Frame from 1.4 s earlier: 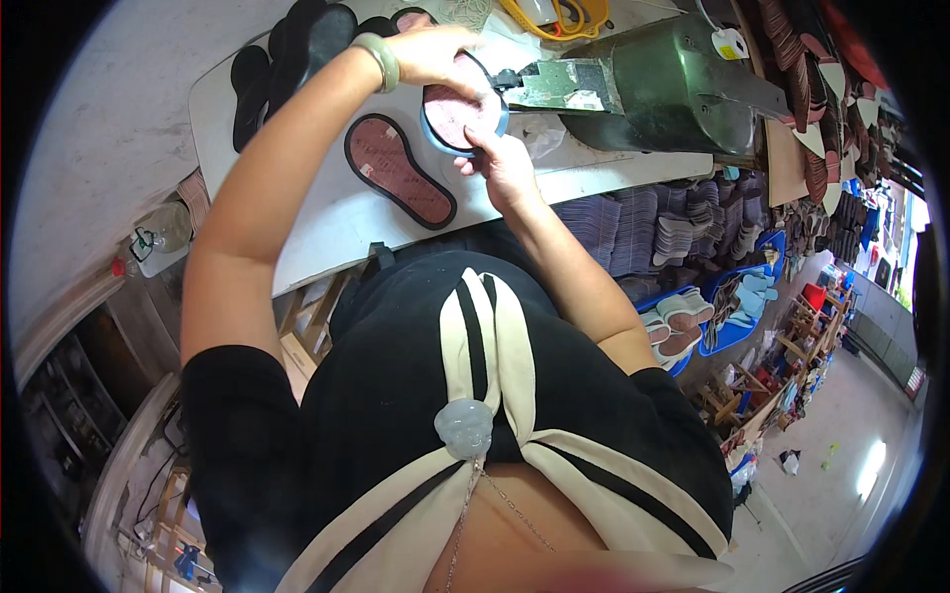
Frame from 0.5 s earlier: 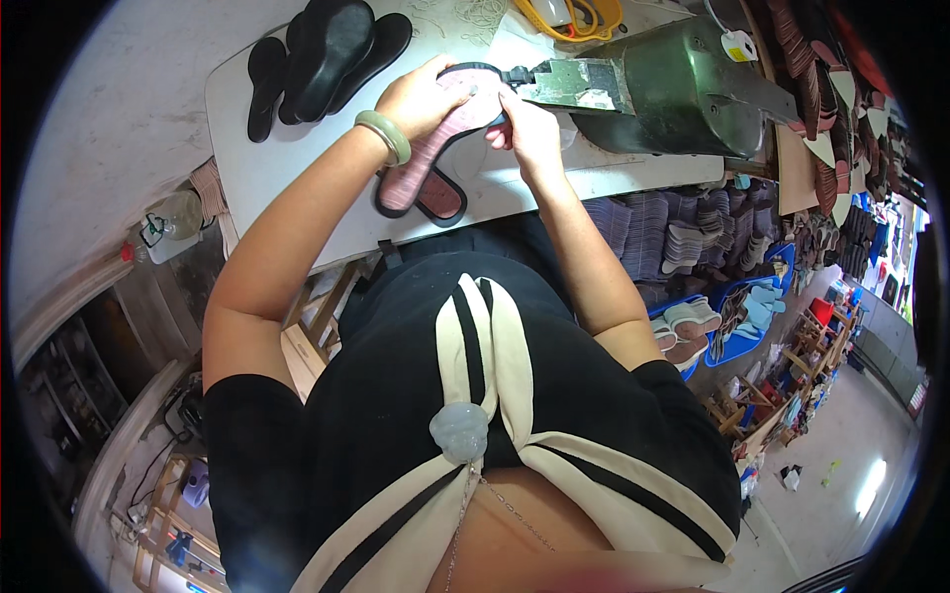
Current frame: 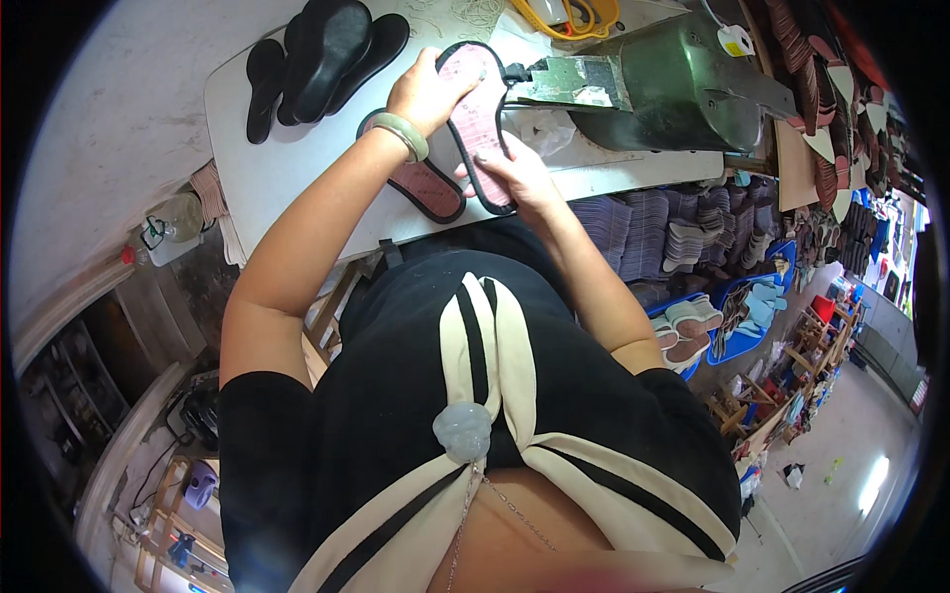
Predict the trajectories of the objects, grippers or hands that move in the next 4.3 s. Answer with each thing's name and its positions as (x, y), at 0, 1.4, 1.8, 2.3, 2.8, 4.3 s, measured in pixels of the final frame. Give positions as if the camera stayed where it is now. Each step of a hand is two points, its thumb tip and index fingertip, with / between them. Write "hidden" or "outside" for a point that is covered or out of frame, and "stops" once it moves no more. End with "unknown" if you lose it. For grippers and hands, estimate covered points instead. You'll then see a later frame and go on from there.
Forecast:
pink insole with black edging: (479, 125) (413, 169) (378, 159) (379, 137) (392, 144) (363, 201)
clear plastic bottle with blue cap: (548, 9) (548, 9) (548, 9) outside outside (404, 158)
left hand: (480, 79)/(445, 62) (318, 104)/(412, 81) (353, 71)/(416, 79) (331, 53)/(405, 38) (336, 49)/(428, 51) (333, 152)/(373, 136)
right hand: (480, 152)/(469, 142) (409, 85)/(407, 64) (438, 56)/(436, 59) outside (503, 26)/outside (400, 142)/(388, 134)

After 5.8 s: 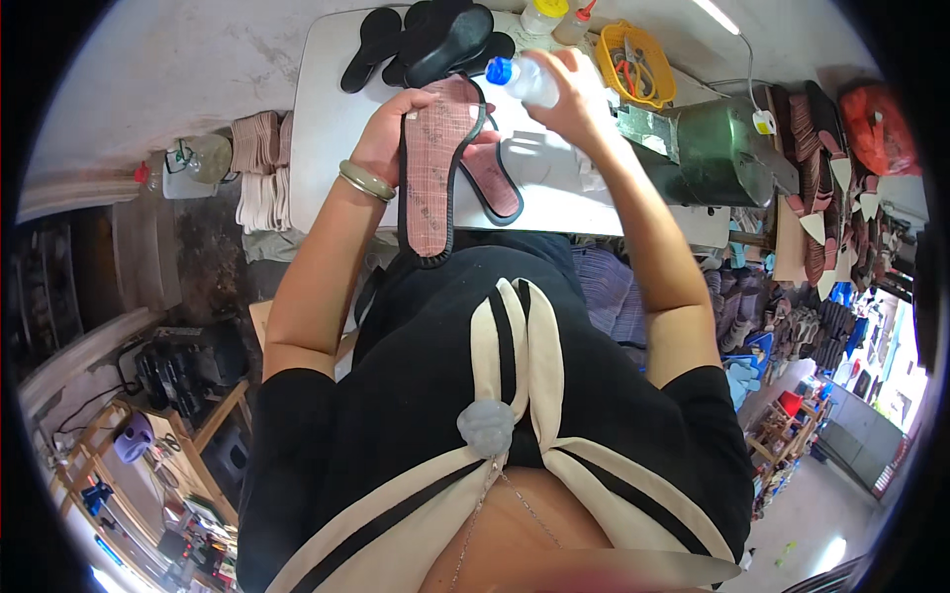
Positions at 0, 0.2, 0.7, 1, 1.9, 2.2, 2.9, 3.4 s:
pink insole with black edging: (435, 163) (450, 173) (471, 170) (481, 168) (490, 136) (499, 132) (490, 161) (476, 179)
clear plastic bottle with blue cap: (531, 82) (545, 65) (557, 50) (567, 42) (597, 50) (646, 47) (618, 42) (618, 42)
left hand: (431, 89)/(475, 92) (450, 98)/(497, 106) (471, 95)/(514, 102) (484, 90)/(523, 98) (484, 76)/(530, 67) (490, 79)/(526, 77) (483, 101)/(500, 94) (473, 117)/(488, 99)
right hand: (533, 101)/(525, 54) (550, 81)/(516, 45) (564, 65)/(518, 38) (573, 58)/(523, 37) (580, 49)/(601, 21) (636, 43)/(660, 35) (501, 111)/(525, 71) (482, 129)/(507, 89)

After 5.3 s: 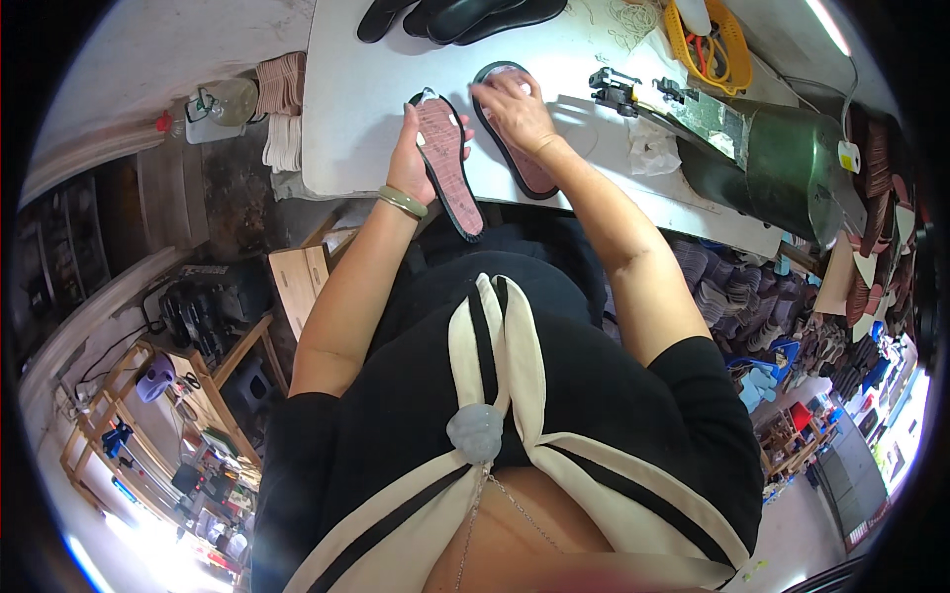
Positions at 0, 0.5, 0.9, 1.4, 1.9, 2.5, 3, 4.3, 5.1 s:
pink insole with black edging: (444, 160) (438, 165) (458, 186) (477, 202) (431, 137) (424, 119) stops
pink insole with black edging: (518, 136) (518, 136) (528, 139) (528, 139) (523, 138) (515, 127) (514, 133) (614, 81) (542, 106)
left hand: (403, 107)/(449, 109) (387, 103)/(460, 103) (412, 105)/(464, 99) (422, 114)/(469, 109) (369, 83)/(407, 83) (494, 122)/(475, 115) (498, 127)/(510, 120) (645, 87)/(642, 71) (631, 84)/(630, 61)
right hand: (488, 113)/(475, 84) (484, 123)/(477, 99) (442, 124)/(455, 87) (445, 136)/(460, 103) (530, 206)/(544, 174) (526, 154)/(532, 126) (535, 139)/(526, 125) (628, 100)/(604, 106) (636, 139)/(614, 134)

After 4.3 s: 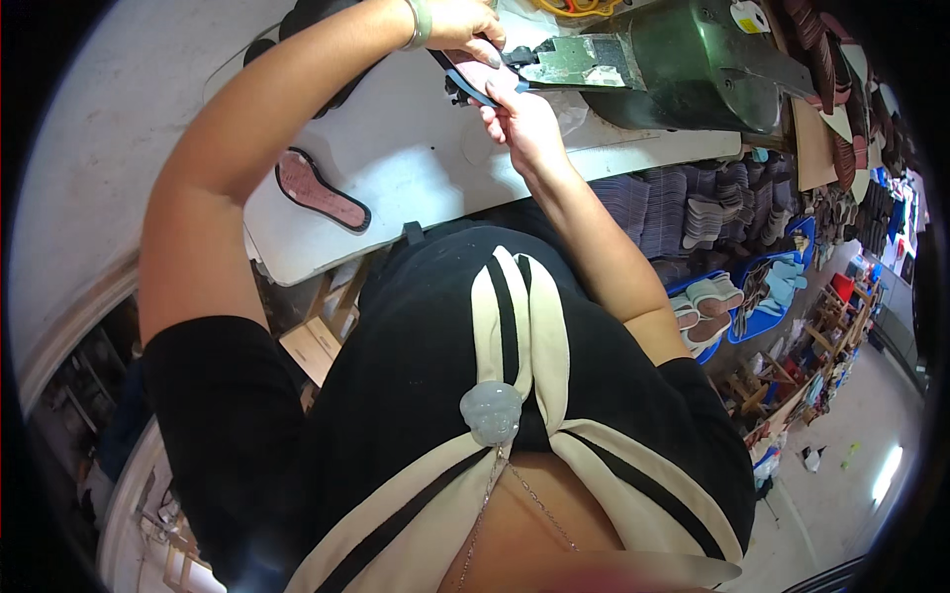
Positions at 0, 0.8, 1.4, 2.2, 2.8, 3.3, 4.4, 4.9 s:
pink insole with black edging: (319, 193) (319, 193) (319, 193) (319, 193) (319, 193) (319, 193) (314, 194) (400, 128)
pink insole with black edging: (475, 71) (429, 129) (498, 104) (459, 74) (430, 114) (486, 114) (401, 142) (401, 142)
left hand: (497, 65)/(493, 47) (489, 66)/(483, 41) (478, 27)/(453, 15) (479, 73)/(493, 46) (472, 65)/(455, 42) (480, 55)/(446, 40) (298, 183)/(299, 176) (419, 98)/(426, 71)
right hand: (491, 85)/(474, 102) (517, 117)/(496, 122) (496, 178)/(475, 179) (490, 99)/(475, 114) (500, 74)/(488, 98) (496, 149)/(482, 135) (371, 161)/(376, 140) (441, 139)/(427, 153)

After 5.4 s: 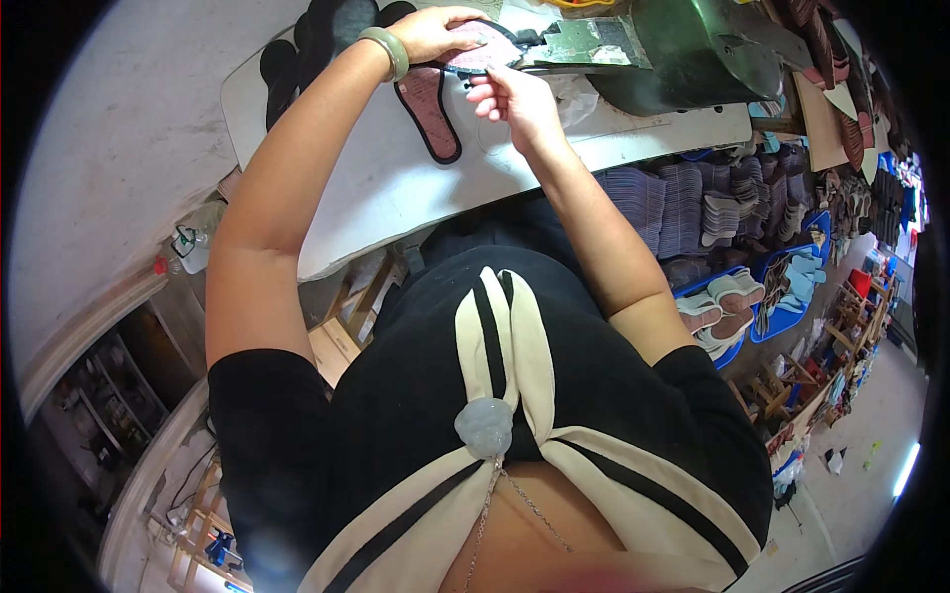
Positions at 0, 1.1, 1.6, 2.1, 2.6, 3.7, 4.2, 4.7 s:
pink insole with black edging: (463, 47) (433, 102) (382, 139) (344, 29) hidden hidden hidden hidden
pink insole with black edging: (426, 108) (460, 89) (414, 167) hidden hidden hidden hidden hidden
stack of black insoles: (334, 30) (334, 30) (334, 30) (334, 30) (346, 42) (310, 152) (310, 182) (354, 148)
left hand: (477, 43)/(490, 23) (430, 86)/(417, 84) (394, 123)/(407, 125) (269, 77)/(252, 94) (363, 49)/(318, 51) (280, 161)/(320, 148) (278, 181)/(318, 154) (314, 114)/(288, 98)
right hand: (492, 69)/(472, 83) (465, 95)/(488, 77) (419, 161)/(417, 117) (360, 58)/(359, 55) (404, 34)/(401, 53) (354, 112)/(356, 102) (341, 166)/(361, 125) (381, 157)/(406, 124)

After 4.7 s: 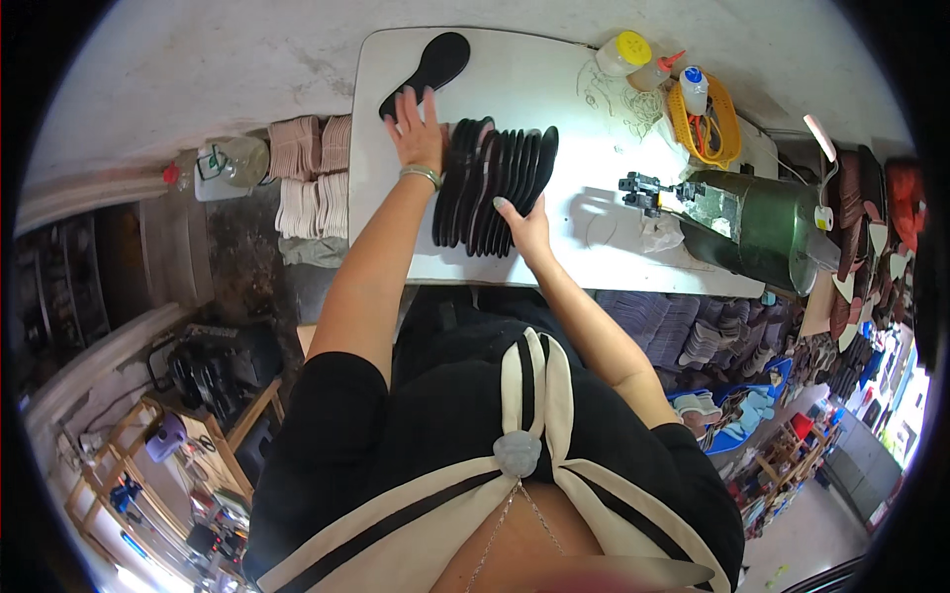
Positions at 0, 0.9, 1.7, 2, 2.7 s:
stack of black insoles: (491, 187) (521, 164) (511, 238) (524, 277) (626, 356)
left hand: (446, 123)/(433, 94) (484, 220)/(458, 177) (487, 215)/(467, 199) (447, 208)/(474, 208) (476, 180)/(523, 174)
right hand: (499, 203)/(528, 182) (518, 197)/(569, 143) (503, 231)/(526, 200) (513, 236)/(491, 224) (568, 236)/(573, 235)

